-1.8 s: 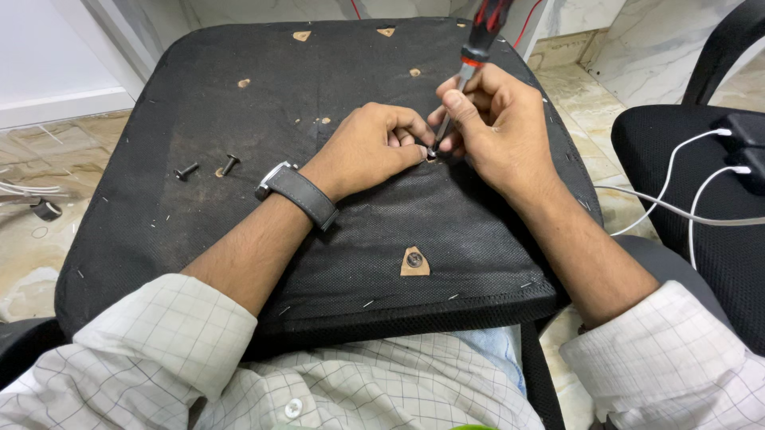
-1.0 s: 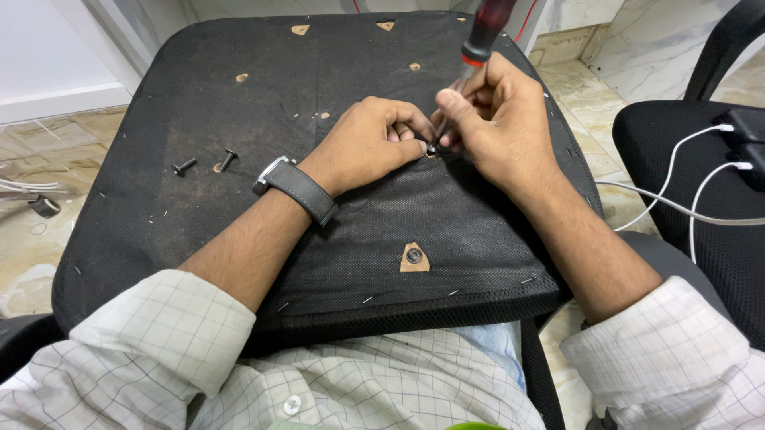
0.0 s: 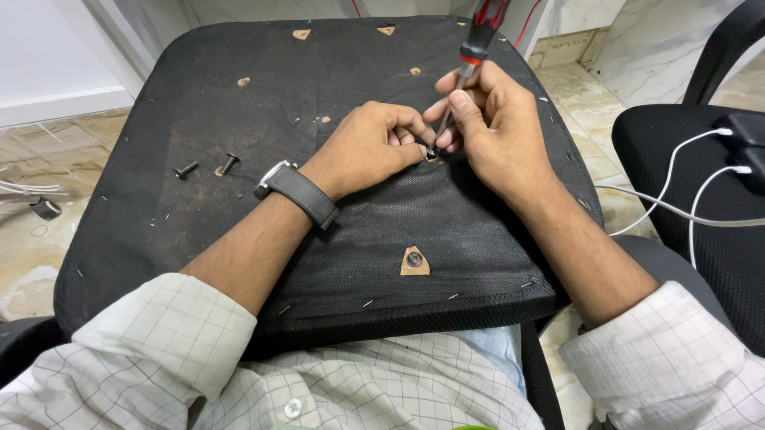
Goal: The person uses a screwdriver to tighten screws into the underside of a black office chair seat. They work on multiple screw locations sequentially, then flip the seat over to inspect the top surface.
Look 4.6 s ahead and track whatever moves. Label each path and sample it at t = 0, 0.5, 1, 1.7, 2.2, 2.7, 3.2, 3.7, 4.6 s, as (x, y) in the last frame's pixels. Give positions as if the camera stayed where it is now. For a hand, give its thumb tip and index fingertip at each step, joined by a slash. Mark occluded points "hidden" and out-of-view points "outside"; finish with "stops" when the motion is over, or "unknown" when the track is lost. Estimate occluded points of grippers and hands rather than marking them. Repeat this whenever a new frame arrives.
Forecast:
right hand: (454, 92)/(444, 89) (454, 90)/(449, 98) (454, 93)/(446, 92) (435, 99)/(459, 106) (439, 98)/(458, 101) (440, 107)/(438, 111) (447, 106)/(443, 107) (444, 110)/(445, 110) (440, 106)/(457, 110)

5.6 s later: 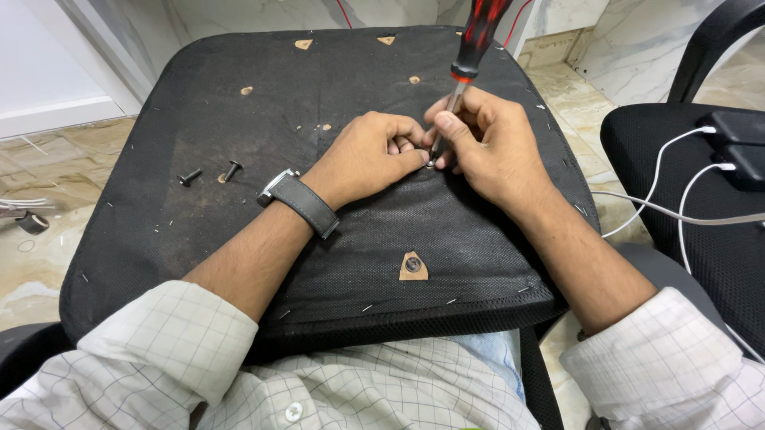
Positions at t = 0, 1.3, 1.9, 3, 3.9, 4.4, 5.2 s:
left hand: (425, 160)/(429, 149) (431, 150)/(417, 163) (429, 157)/(425, 155) (428, 165)/(423, 159) (430, 161)/(423, 160) (433, 160)/(418, 157) (429, 185)/(423, 172)
right hand: (438, 116)/(431, 121) (441, 110)/(437, 107) (435, 114)/(446, 116) (440, 112)/(440, 115) (435, 115)/(456, 120) (440, 108)/(435, 111) (431, 125)/(444, 119)

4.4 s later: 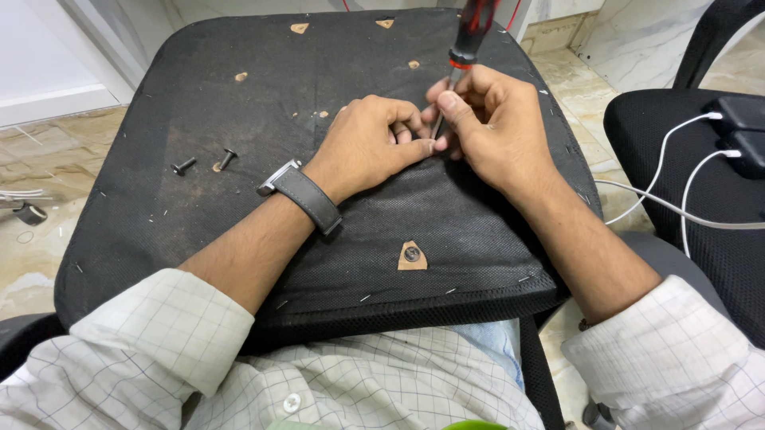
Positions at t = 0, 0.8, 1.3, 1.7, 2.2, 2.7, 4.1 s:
red and black screwdriver: (460, 61) (469, 72) (463, 73) (477, 69) (462, 71) (371, 97) (229, 67)
left hand: (434, 149)/(418, 145) (430, 174)/(423, 161) (439, 188)/(440, 158) (439, 201)/(436, 152) (279, 198)/(283, 148) (222, 174)/(214, 164) (206, 142)/(198, 130)
right hand: (441, 94)/(436, 98) (431, 112)/(444, 106) (433, 113)/(450, 117) (438, 105)/(446, 111) (439, 102)/(441, 106) (383, 143)/(395, 136) (212, 101)/(227, 111)

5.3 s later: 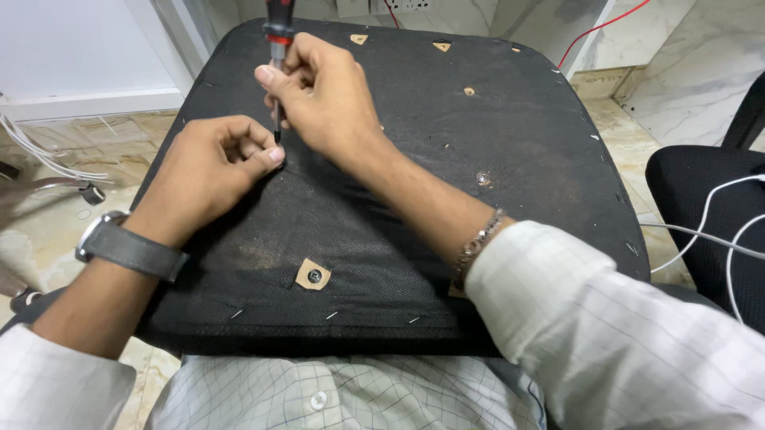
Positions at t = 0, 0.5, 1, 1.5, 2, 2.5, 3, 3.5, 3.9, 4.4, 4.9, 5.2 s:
red and black screwdriver: (279, 45) (292, 77) (296, 73) (288, 75) (290, 74) (295, 76) (278, 72) (262, 82) (265, 82) (272, 79) stops
black screw: hidden (279, 154) (281, 159) (283, 163) (286, 168) (284, 166) hidden hidden hidden (287, 170) stops
left hand: (280, 156)/(270, 155) (283, 163)/(276, 157) (286, 179)/(272, 165) (295, 172)/(271, 160) (283, 179)/(279, 158) (289, 179)/(274, 160) (287, 180)/(273, 160) (284, 181)/(264, 171) (288, 182)/(261, 186) (283, 183)/(271, 177) (286, 182)/(272, 173) (285, 181)/(276, 166)
right hand: (265, 70)/(278, 81) (273, 102)/(284, 109) (278, 99)/(289, 110) (276, 105)/(283, 113) (280, 116)/(284, 116) (278, 120)/(285, 119) (269, 121)/(277, 128) (263, 131)/(278, 137) (266, 124)/(289, 135) (275, 115)/(285, 128) (270, 121)/(287, 130) (274, 115)/(270, 121)

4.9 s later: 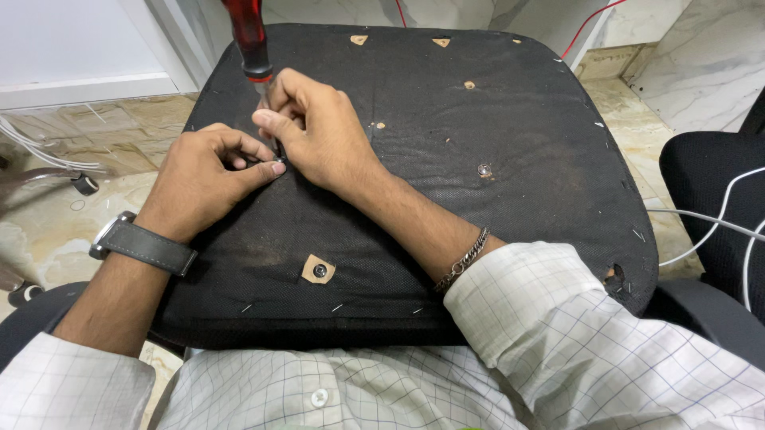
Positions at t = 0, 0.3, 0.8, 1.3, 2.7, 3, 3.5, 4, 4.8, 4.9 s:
right hand: (260, 111)/(278, 120) (264, 105)/(261, 111) (265, 106)/(272, 114) (258, 109)/(269, 117) (258, 111)/(274, 116) (252, 109)/(264, 115) (258, 109)/(272, 121) (260, 102)/(260, 113) (258, 115)/(263, 121) (258, 118)/(275, 125)

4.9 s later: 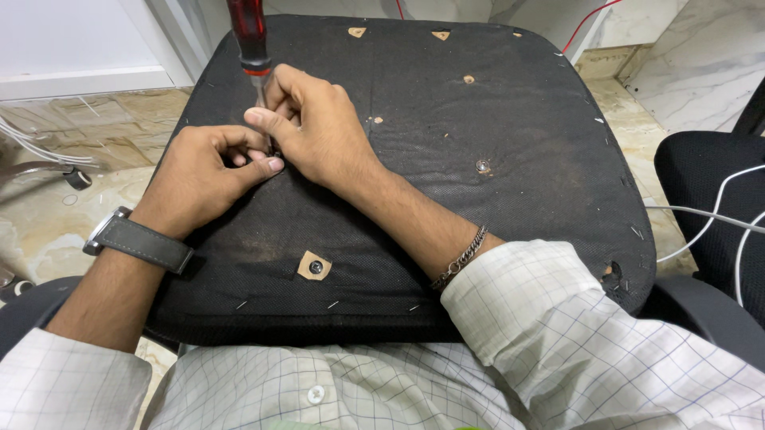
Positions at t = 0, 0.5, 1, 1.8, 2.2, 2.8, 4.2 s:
right hand: (257, 111)/(274, 118) (265, 89)/(260, 104) (247, 103)/(254, 112) (261, 100)/(259, 105) (256, 105)/(279, 117) (254, 107)/(273, 114) (256, 103)/(262, 113)

